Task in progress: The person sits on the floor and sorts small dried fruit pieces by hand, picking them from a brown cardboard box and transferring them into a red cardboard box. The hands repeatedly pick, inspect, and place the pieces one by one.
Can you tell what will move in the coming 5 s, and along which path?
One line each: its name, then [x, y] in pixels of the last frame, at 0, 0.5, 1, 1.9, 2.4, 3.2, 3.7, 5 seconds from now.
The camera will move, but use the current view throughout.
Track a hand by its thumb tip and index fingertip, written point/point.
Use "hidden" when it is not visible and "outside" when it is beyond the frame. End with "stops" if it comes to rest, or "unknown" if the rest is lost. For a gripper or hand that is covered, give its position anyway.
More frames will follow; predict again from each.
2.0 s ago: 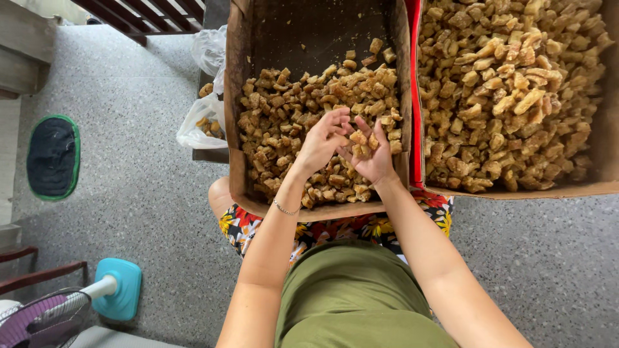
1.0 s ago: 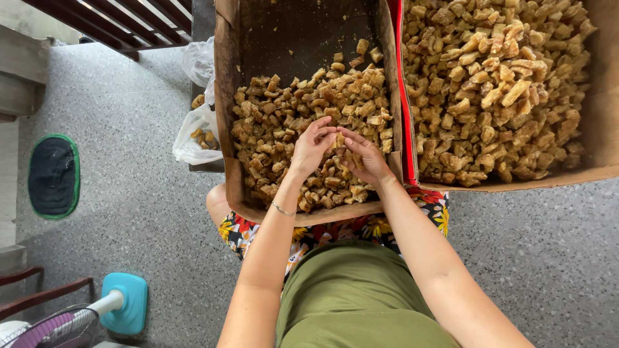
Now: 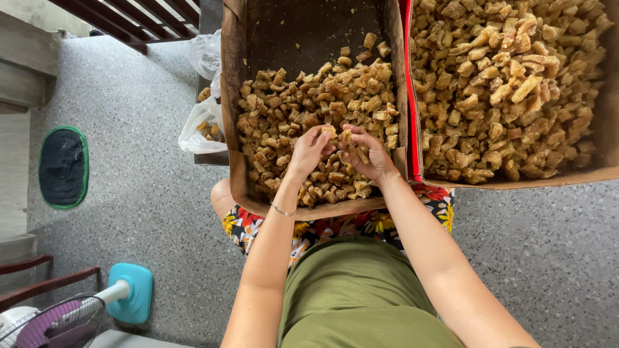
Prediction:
handful of dried fruit pieces: hidden hidden hidden [325, 137] [343, 142] [345, 147] [338, 148] [344, 183]
left hand: [329, 132]/[333, 127] [271, 130]/[261, 113] [285, 159]/[272, 144] [320, 131]/[330, 132] [330, 133]/[338, 124] [327, 134]/[327, 120] [326, 139]/[323, 130] [382, 90]/[384, 64]
right hand: [355, 133]/[345, 125] [364, 124]/[352, 126] [366, 125]/[351, 123] [427, 65]/[423, 64] [359, 120]/[335, 124] [367, 124]/[340, 122] [346, 137]/[334, 137] [331, 166]/[326, 172]

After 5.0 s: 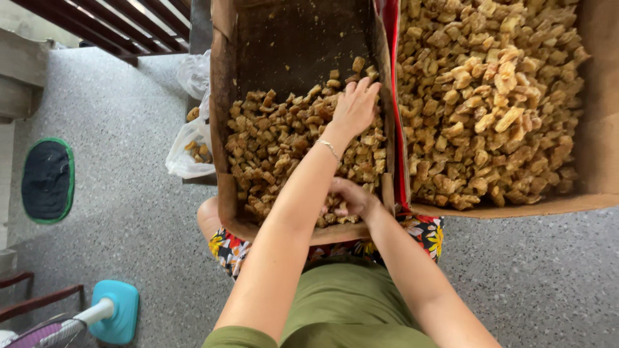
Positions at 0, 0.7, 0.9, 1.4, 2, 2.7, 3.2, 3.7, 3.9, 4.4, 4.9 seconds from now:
handful of dried fruit pieces: [336, 203] [346, 186] [348, 169] [347, 173] [337, 179] [335, 171] [342, 173] [353, 167] [349, 167] stops
left hand: [374, 110]/[377, 84] [331, 159]/[341, 142] [311, 186]/[309, 162] [289, 178]/[294, 151] [324, 164]/[321, 161] [320, 158]/[328, 149] [332, 172]/[332, 162] [299, 149]/[307, 154] [300, 154]/[309, 151] [328, 149]/[342, 144] [318, 155]/[327, 150]
right hand: [323, 186]/[318, 192] [347, 170]/[338, 173] [354, 154]/[343, 152] [355, 151]/[340, 152] [336, 168]/[333, 166] [344, 157]/[330, 156] [344, 157]/[340, 155] [348, 161]/[353, 154] [356, 156]/[351, 153] [370, 145]/[341, 146] [365, 146]/[345, 147]

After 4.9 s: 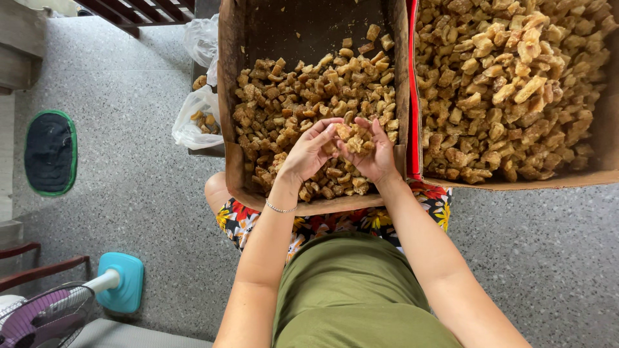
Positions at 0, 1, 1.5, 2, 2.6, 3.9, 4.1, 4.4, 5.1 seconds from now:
handful of dried fruit pieces: [357, 139] [362, 138] [392, 123] hidden hidden hidden hidden hidden hidden
handful of dried fruit pieces: hidden hidden hidden hidden [328, 136] [343, 141] [346, 142] [352, 142] [364, 141]
left hand: [331, 126]/[341, 122] [350, 138]/[340, 110] [325, 143]/[300, 116] [319, 152]/[304, 128] [321, 154]/[324, 117] [328, 121]/[340, 128] [335, 124]/[341, 130] [345, 132]/[338, 131] [354, 135]/[356, 123]
right hand: [379, 119]/[357, 121] [382, 120]/[354, 119] [414, 110]/[401, 107] outside [360, 124]/[344, 122] [363, 126]/[352, 133] [357, 132]/[345, 131] [346, 140]/[344, 137] [390, 120]/[357, 120]

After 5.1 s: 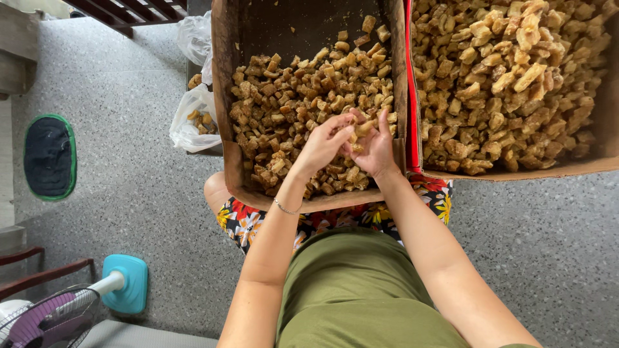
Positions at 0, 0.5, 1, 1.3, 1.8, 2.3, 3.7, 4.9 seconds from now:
handful of dried fruit pieces: [361, 134] [353, 136] [353, 134] [355, 135] [359, 133] [361, 134] [355, 138] [519, 35]
left hand: [351, 129]/[352, 116] [327, 119]/[332, 119] [343, 126]/[327, 129] [339, 124]/[333, 128] [344, 132]/[347, 113] [351, 142]/[347, 130] [341, 123]/[345, 120] [346, 160]/[327, 127]
right hand: [387, 112]/[353, 113] [368, 117]/[351, 118] [341, 134]/[342, 120] [360, 123]/[350, 120] [383, 111]/[358, 108] [373, 114]/[355, 111] [357, 126]/[353, 125] [502, 35]/[513, 20]

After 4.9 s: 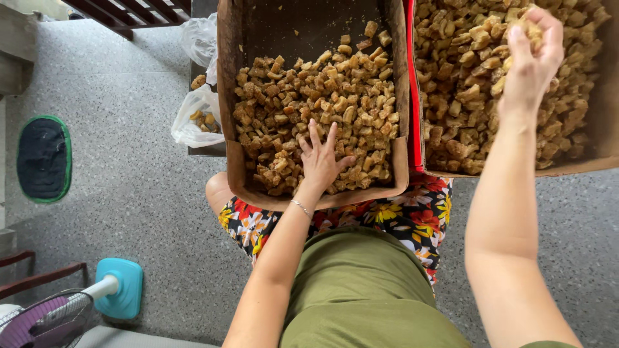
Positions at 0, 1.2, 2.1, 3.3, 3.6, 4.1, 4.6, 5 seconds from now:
handful of dried fruit pieces: hidden [364, 132] [380, 129] [374, 132] stops
left hand: [351, 159]/[333, 125] [346, 113]/[350, 105] [349, 160]/[335, 134] [352, 118]/[354, 104] [358, 122]/[359, 108] [336, 121]/[343, 112] [358, 137]/[369, 114] [321, 100]/[337, 104]
right hand: [510, 36]/[521, 22] [386, 109]/[357, 110] [404, 108]/[379, 105] [399, 109]/[370, 107] [393, 110]/[367, 108] stops

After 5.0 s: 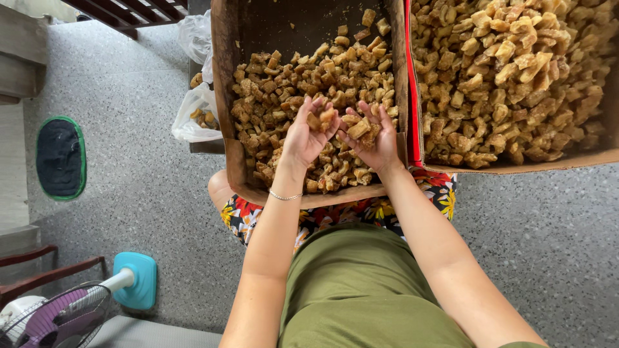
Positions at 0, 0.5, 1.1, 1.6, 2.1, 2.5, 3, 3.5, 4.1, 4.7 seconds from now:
handful of dried fruit pieces: [363, 130] [355, 132] [360, 131] [366, 129] [360, 130] [359, 131] [422, 61] hidden hidden hidden
handful of dried fruit pieces: hidden hidden hidden hidden hidden hidden hidden hidden [330, 145] [354, 132]
left hand: [310, 99]/[327, 102] [345, 119]/[349, 107] [328, 113]/[338, 102] [356, 128]/[357, 108] [329, 107]/[330, 96] [320, 108]/[318, 95] [357, 177]/[340, 140] [353, 177]/[339, 150] [319, 127]/[325, 122] [346, 102]/[351, 94]
right hand: [383, 108]/[361, 103] [365, 114]/[350, 110] [376, 111]/[354, 110] [395, 107]/[359, 105] [389, 105]/[354, 104] [377, 109]/[355, 108] [462, 39]/[433, 36] outside [367, 113]/[356, 113] [385, 105]/[353, 102]

